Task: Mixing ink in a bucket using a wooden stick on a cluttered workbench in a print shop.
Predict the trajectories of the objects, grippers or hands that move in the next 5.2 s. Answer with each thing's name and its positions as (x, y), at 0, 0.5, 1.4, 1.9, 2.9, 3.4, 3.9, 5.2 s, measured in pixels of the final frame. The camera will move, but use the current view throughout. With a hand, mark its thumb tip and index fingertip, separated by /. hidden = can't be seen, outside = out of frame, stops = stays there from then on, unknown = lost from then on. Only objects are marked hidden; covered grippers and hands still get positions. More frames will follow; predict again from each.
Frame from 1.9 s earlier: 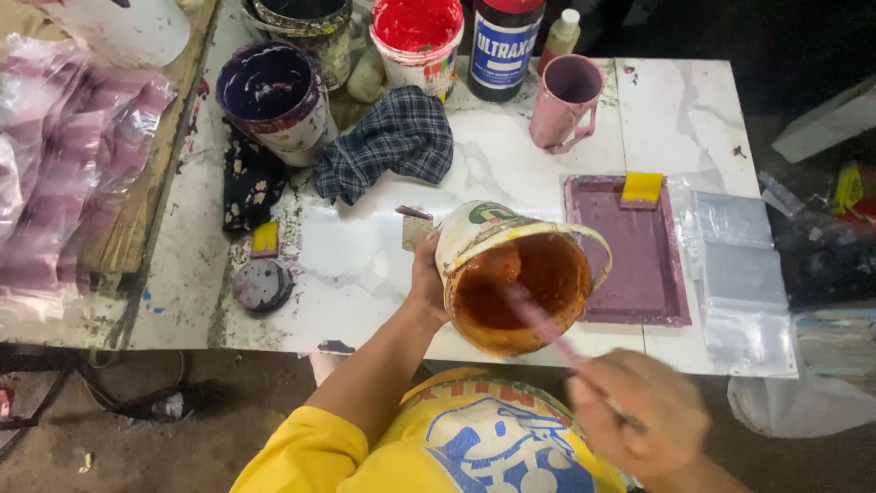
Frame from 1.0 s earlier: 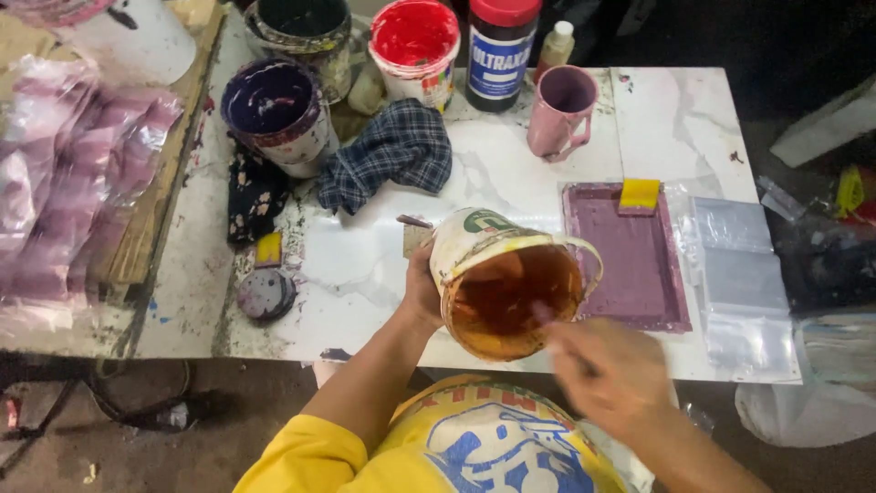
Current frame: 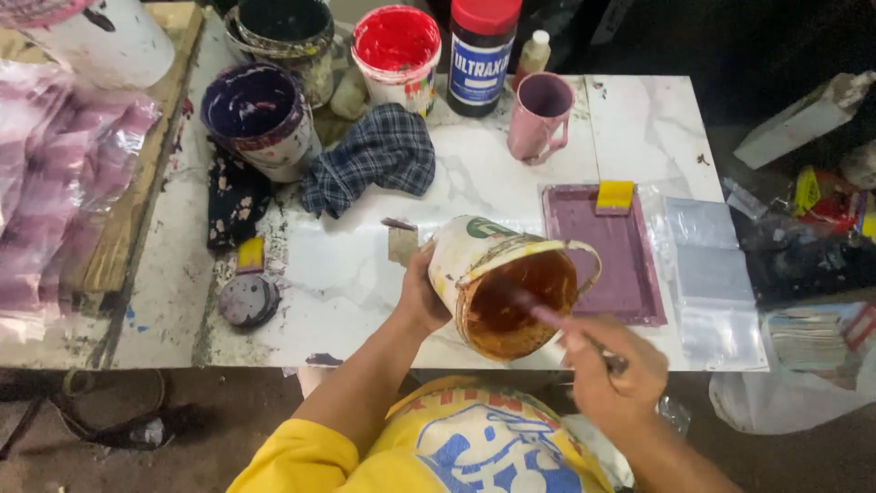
white bucket of orange ink: (501, 285) (499, 286) (497, 287) (482, 287) (488, 283) (493, 283) (488, 286) (495, 288)
pink-stained mixing stick: (561, 326) (555, 346) (557, 321) (550, 335) (583, 316) (538, 326) (556, 308) (546, 326)
left hand: (438, 244)/(476, 234) (436, 246)/(469, 239) (429, 243)/(471, 240) (413, 251)/(459, 237) (417, 244)/(460, 237) (422, 246)/(465, 239) (424, 246)/(465, 237) (428, 246)/(471, 242)
right hand: (576, 337)/(561, 323) (560, 356)/(547, 342) (557, 328)/(553, 311) (577, 353)/(564, 342) (626, 327)/(615, 320) (537, 329)/(531, 336) (570, 320)/(562, 311) (552, 328)/(547, 328)

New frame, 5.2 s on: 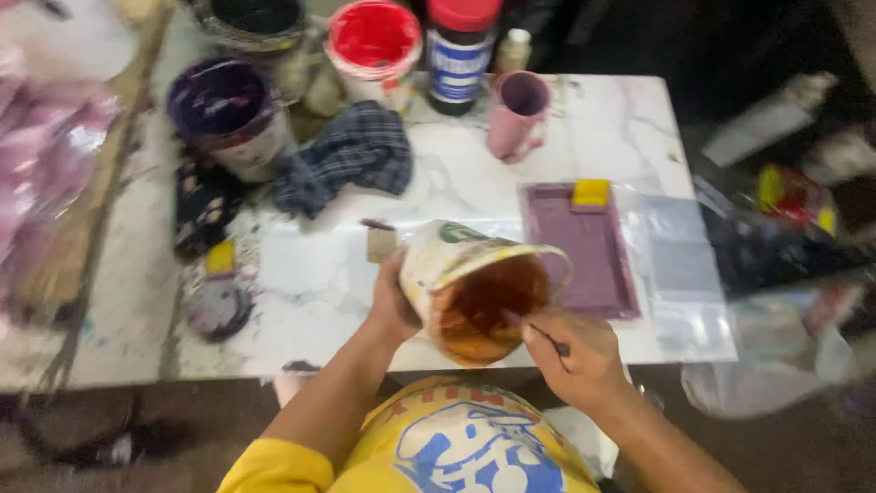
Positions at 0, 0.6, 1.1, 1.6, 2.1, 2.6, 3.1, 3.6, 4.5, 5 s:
pink-stained mixing stick: (527, 327) (520, 333) (502, 349) (495, 342) (515, 317) (528, 306) (534, 321) (511, 335) (503, 320) (490, 338)
left hand: (407, 249)/(450, 243) (410, 243)/(434, 229) (401, 246)/(450, 231) (404, 248)/(443, 237) stops
right hand: (533, 328)/(528, 329) (541, 345)/(524, 344) (522, 358)/(501, 348) (506, 351)/(496, 344) (517, 329)/(516, 330) (523, 315)/(524, 306) (552, 334)/(535, 320) (539, 341)/(514, 338) (506, 329)/(492, 317) (495, 349)/(476, 341)

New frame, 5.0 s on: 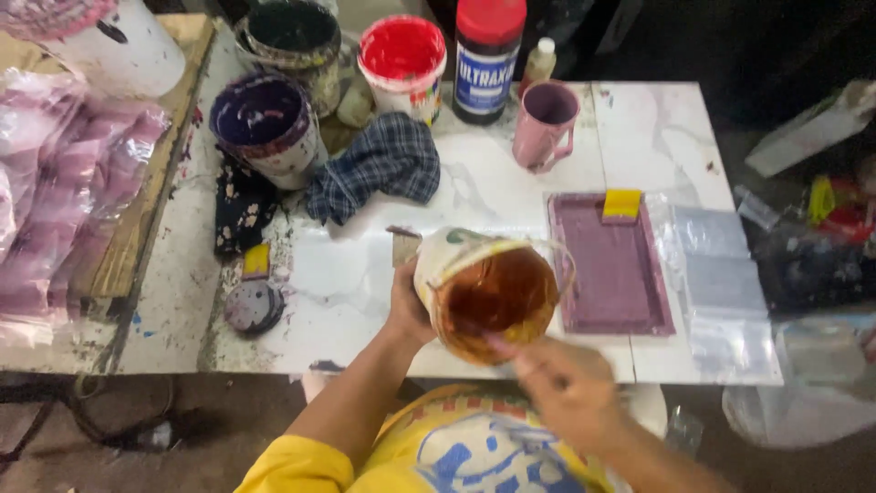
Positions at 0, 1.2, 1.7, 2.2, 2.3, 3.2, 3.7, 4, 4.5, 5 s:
white bucket of orange ink: (487, 293) (498, 298) (497, 282) (480, 253) (463, 246) (277, 250) (280, 267) (283, 263) (320, 225) (382, 229)
pink-stained mixing stick: (512, 351) (548, 315) (554, 307) (548, 271) (521, 260) (344, 231) (343, 245) (344, 240) (383, 202) (424, 217)
left hand: (436, 258)/(466, 246) (433, 254)/(476, 249) (429, 247)/(457, 234) (411, 234)/(442, 218) (393, 234)/(422, 215) (192, 286)/(229, 245) (214, 273)/(234, 254) (209, 273)/(230, 253) (247, 269)/(254, 249) (313, 244)/(334, 214)
right hand: (516, 363)/(498, 353) (547, 327)/(544, 312) (576, 308)/(559, 316) (585, 283)/(594, 264) (618, 282)/(616, 260) (478, 225)/(481, 206) (410, 157)/(417, 147) (410, 180)/(419, 143) (251, 347)/(249, 347) (466, 225)/(461, 205)

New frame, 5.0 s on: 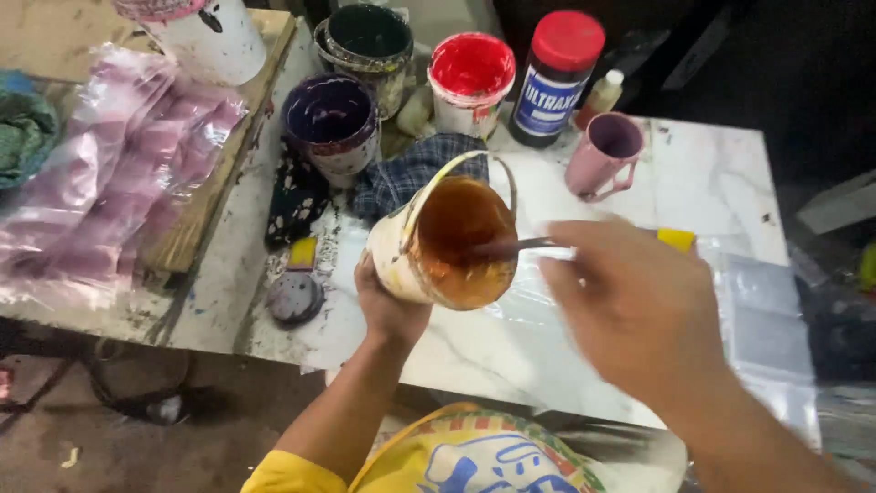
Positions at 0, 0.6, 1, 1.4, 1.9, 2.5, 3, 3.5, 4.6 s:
white bucket of orange ink: (446, 244) (521, 289) (528, 292) (527, 288) (525, 305) stops
pink-stained mixing stick: (513, 246) (595, 317) (591, 328) (568, 340) (585, 350) (618, 364) (562, 347) (596, 322) (587, 333)
left hand: (380, 248)/(402, 222) (454, 246)/(489, 240) (459, 250)/(494, 240) (463, 254)/(491, 243) (462, 258)/(493, 247) (468, 262)/(508, 251) (470, 258)/(510, 257) (473, 260)/(512, 260) (466, 259)/(504, 255)
right hand: (556, 261)/(551, 241) (587, 331)/(582, 326) (588, 336)/(581, 337) (576, 351)/(566, 346) (597, 363)/(592, 356) (633, 375)/(624, 363) (561, 347)/(551, 345) (586, 331)/(583, 336) (572, 346)/(567, 345)

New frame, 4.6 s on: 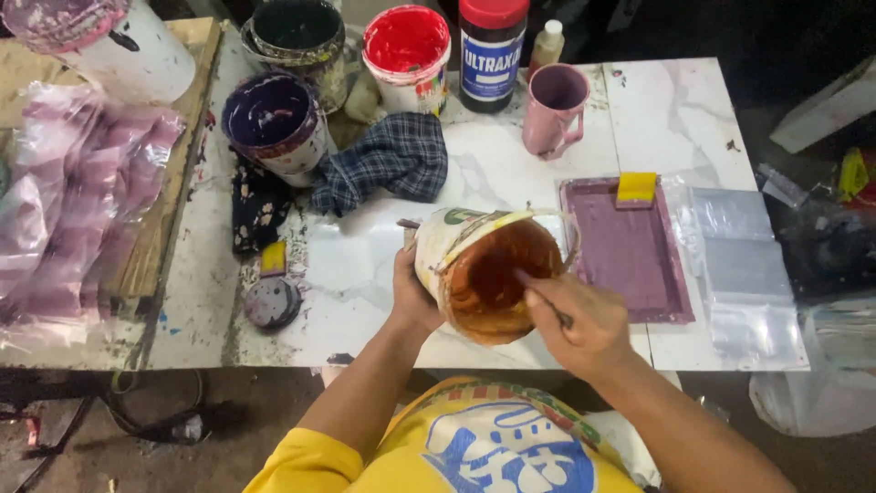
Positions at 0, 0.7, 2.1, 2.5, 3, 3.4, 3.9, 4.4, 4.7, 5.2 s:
pink-stained mixing stick: (534, 288) (530, 290) (488, 338) (499, 334) (544, 285) (538, 287) (491, 343) (534, 309) (517, 344) (556, 305)
left hand: (417, 239)/(457, 227) (414, 241)/(452, 231) (411, 245)/(438, 227) (413, 252)/(451, 235) (406, 247)/(451, 231) (405, 245)/(444, 230) (399, 235)/(441, 223) (412, 254)/(442, 235) (416, 252)/(446, 234) (410, 246)/(441, 234)
right hand: (521, 302)/(517, 303) (524, 302)/(520, 309) (496, 347)/(493, 344) (503, 333)/(501, 334) (529, 301)/(528, 296) (530, 296)/(529, 307) (504, 344)/(503, 346) (532, 323)/(538, 337) (534, 345)/(522, 345) (570, 328)/(565, 324)

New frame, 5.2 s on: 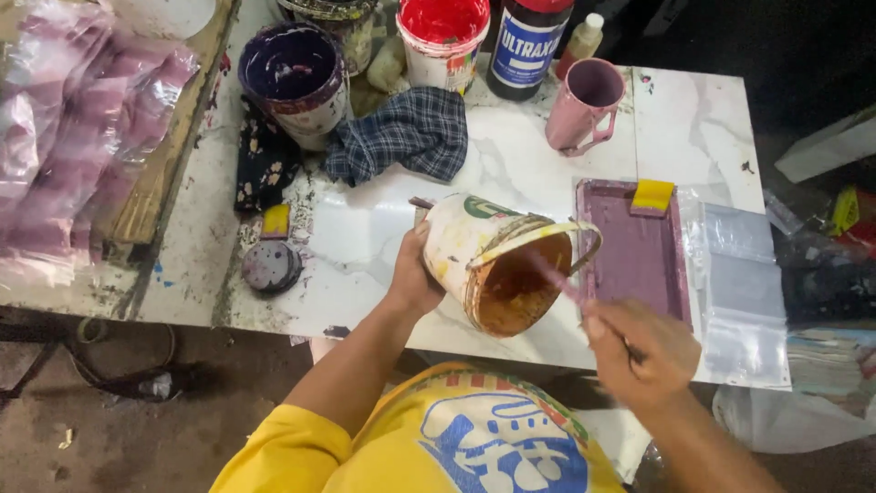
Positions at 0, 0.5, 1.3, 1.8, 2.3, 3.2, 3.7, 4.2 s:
pink-stained mixing stick: (578, 297) (571, 303) (558, 311) (514, 334) (540, 292) (523, 325) (542, 326) (514, 334)
right hand: (590, 322)/(584, 318) (585, 330)/(574, 317) (567, 330)/(558, 322) (525, 341)/(519, 329) (534, 305)/(532, 313) (534, 331)/(533, 338) (543, 329)/(539, 328) (527, 340)/(519, 333)

